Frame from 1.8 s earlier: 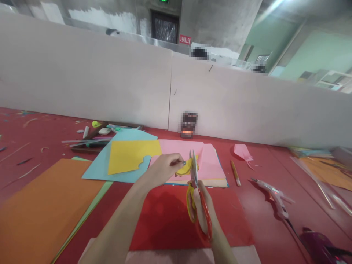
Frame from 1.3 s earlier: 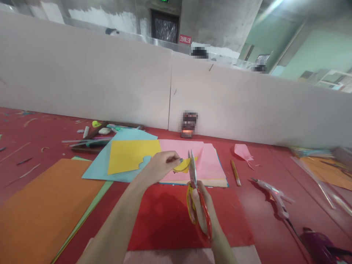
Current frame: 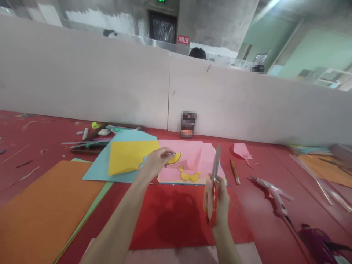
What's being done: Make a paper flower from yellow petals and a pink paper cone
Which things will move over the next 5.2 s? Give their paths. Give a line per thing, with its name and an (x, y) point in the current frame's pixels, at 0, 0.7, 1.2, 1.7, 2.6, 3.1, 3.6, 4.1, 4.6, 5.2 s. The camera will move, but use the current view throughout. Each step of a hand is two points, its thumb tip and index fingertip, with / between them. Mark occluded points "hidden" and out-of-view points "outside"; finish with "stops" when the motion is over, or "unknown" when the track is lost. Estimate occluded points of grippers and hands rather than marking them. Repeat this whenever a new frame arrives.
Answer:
red and yellow handled scissors: (215, 185) (214, 174) (218, 178) stops
yellow paper petal ring: (189, 176) (193, 175) (191, 166) (194, 178) (194, 177) (193, 179) (193, 175) (192, 178) (195, 181) (197, 183)
left hand: (173, 155)/(174, 155) (186, 176)/(188, 173) (186, 167)/(185, 169) (187, 179)/(187, 183) (185, 184)/(191, 177) (182, 172)/(189, 177) (187, 176)/(185, 182) (186, 174)/(183, 181) (189, 181)/(186, 186) (194, 191)/(192, 192)
right hand: (207, 181)/(208, 176) (218, 180)/(217, 178) (197, 182)/(195, 180) (201, 174)/(192, 178) (196, 176)/(200, 185) (202, 174)/(203, 184) (202, 173)/(203, 183) (202, 173)/(201, 183) (204, 173)/(201, 178) (204, 173)/(200, 176)

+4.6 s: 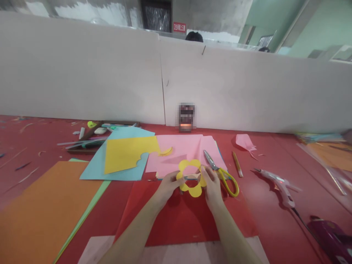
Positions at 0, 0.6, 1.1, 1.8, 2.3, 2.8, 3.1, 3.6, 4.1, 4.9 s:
yellow paper petal ring: (191, 178) (194, 179) (192, 178) (194, 176) (191, 172) (190, 170) (190, 169) (190, 163) (190, 177) (187, 173)
left hand: (187, 178)/(185, 182) (193, 187)/(191, 188) (185, 171)/(184, 178) (189, 177)/(187, 180) (181, 169)/(177, 177) (181, 169)/(177, 176) (172, 164)/(179, 171) (172, 165)/(174, 175) (178, 168)/(177, 170) (177, 170)/(177, 164)
right hand: (203, 168)/(200, 174) (203, 169)/(200, 171) (203, 169)/(202, 172) (206, 168)/(208, 175) (204, 168)/(207, 176) (203, 168)/(204, 174) (204, 168)/(202, 173) (207, 167)/(204, 169) (205, 169)/(203, 170) (198, 173)/(200, 165)

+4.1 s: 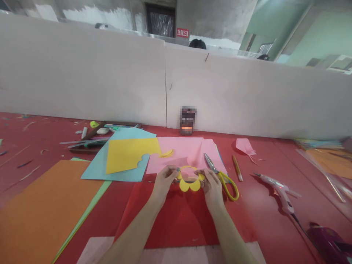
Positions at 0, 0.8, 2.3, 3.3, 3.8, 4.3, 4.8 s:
yellow paper petal ring: (190, 179) (187, 175) (184, 179) (209, 236) (188, 204) (180, 213) (181, 216)
pink paper cone: (195, 155) (195, 155) (195, 155) (187, 201) (182, 212) (182, 212) (180, 209)
left hand: (179, 170)/(177, 172) (178, 172)/(178, 166) (177, 171)/(178, 168) (183, 186)/(183, 192) (177, 180)/(177, 184) (169, 191)/(171, 187) (172, 196)/(174, 192)
right hand: (205, 172)/(204, 172) (198, 176)/(200, 168) (224, 180)/(224, 173) (185, 183)/(186, 178) (215, 190)/(201, 193) (199, 203)/(199, 201) (190, 212)/(192, 198)

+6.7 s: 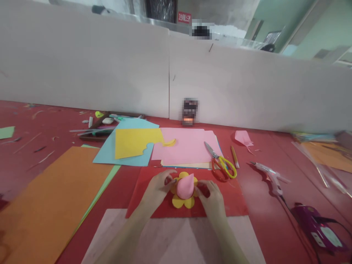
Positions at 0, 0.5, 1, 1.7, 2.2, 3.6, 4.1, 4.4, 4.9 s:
yellow paper petal ring: (184, 194) (186, 195) (186, 196) (184, 195) (181, 185) (175, 155) stops
pink paper cone: (185, 186) (185, 186) (187, 185) (187, 186) (191, 174) (205, 165) (197, 170) (198, 168) (184, 160)
left hand: (176, 179)/(177, 175) (176, 175)/(179, 167) (176, 178)/(178, 171) (169, 174)/(173, 172) (173, 174)/(173, 179) (193, 179)/(185, 154) (184, 169)/(184, 158) (185, 167)/(184, 175) (174, 159)/(176, 157)
right hand: (197, 187)/(198, 185) (202, 184)/(201, 181) (196, 189)/(196, 181) (190, 185)/(192, 178) (198, 172)/(198, 167) (212, 163)/(211, 163) (200, 170)/(200, 168) (204, 167)/(202, 164) (218, 166)/(221, 163)

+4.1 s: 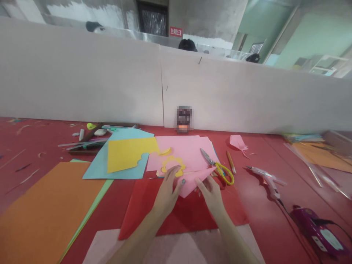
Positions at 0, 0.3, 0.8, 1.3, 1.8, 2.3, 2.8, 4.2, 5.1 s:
red and yellow handled scissors: (216, 166) (216, 166) (214, 165) (217, 157) (205, 160) (204, 161) (196, 164) hidden (195, 180)
pink paper cone: (194, 180) (195, 178) (180, 170) (178, 168) (176, 161) (175, 142) (173, 137) (175, 127) (187, 137)
left hand: (181, 179)/(180, 168) (182, 177)/(181, 187) (170, 169)/(173, 167) (168, 168)/(169, 165) (167, 162)/(168, 160) (168, 147)/(170, 144) (169, 141)/(170, 140) (168, 139)/(173, 137) (182, 148)/(190, 148)
right hand: (197, 180)/(197, 178) (201, 177)/(199, 173) (216, 173)/(219, 170) (212, 165)/(216, 162) (202, 172)/(208, 165) (201, 171)/(205, 164) (197, 177)/(201, 166) unknown

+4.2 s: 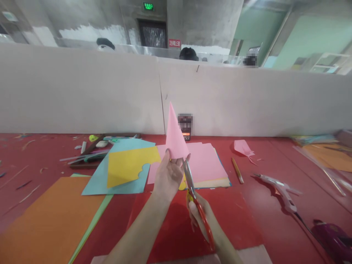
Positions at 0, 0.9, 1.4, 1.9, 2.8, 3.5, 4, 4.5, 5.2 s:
red and yellow handled scissors: hidden (200, 194) (200, 194) (197, 193) (199, 192) (199, 192) (193, 197) (197, 195) (198, 194)
pink paper cone: (175, 137) (189, 146) (190, 146) (183, 142) (188, 146) (187, 144) (178, 141) (185, 145) (186, 146)
left hand: (169, 150)/(174, 147) (185, 159)/(193, 158) (184, 158)/(191, 156) (177, 155)/(182, 151) (180, 156)/(188, 154) (178, 156)/(188, 153) (174, 154)/(178, 151) (180, 156)/(182, 155) (181, 158)/(183, 155)

